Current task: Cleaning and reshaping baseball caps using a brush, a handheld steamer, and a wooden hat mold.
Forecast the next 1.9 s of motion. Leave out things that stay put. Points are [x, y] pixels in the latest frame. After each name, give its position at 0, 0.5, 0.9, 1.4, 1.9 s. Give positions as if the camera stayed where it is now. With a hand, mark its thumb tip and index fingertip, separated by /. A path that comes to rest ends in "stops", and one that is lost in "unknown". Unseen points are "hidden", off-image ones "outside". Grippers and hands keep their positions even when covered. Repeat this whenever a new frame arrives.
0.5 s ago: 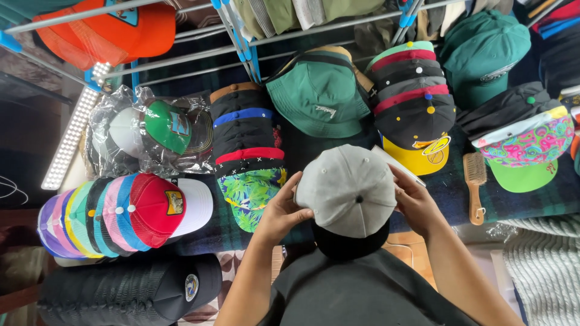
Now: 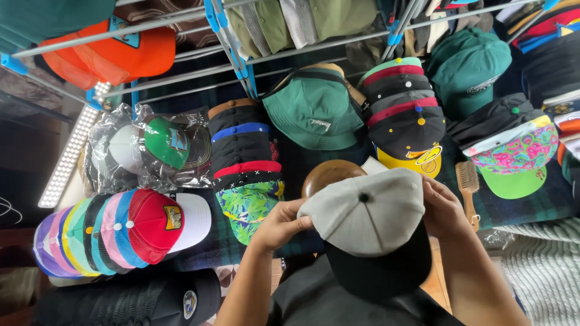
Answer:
gray baseball cap with black brim: [370, 226] [371, 239] [347, 228] stops
left hand: [319, 222]/[318, 221] [329, 237]/[328, 237] [311, 217]/[308, 215] [302, 207]/[305, 215] [303, 208]/[306, 216]
right hand: [427, 185]/[409, 179] [408, 204]/[400, 199] [378, 196]/[375, 196] [382, 194]/[384, 192] [386, 194]/[382, 191]

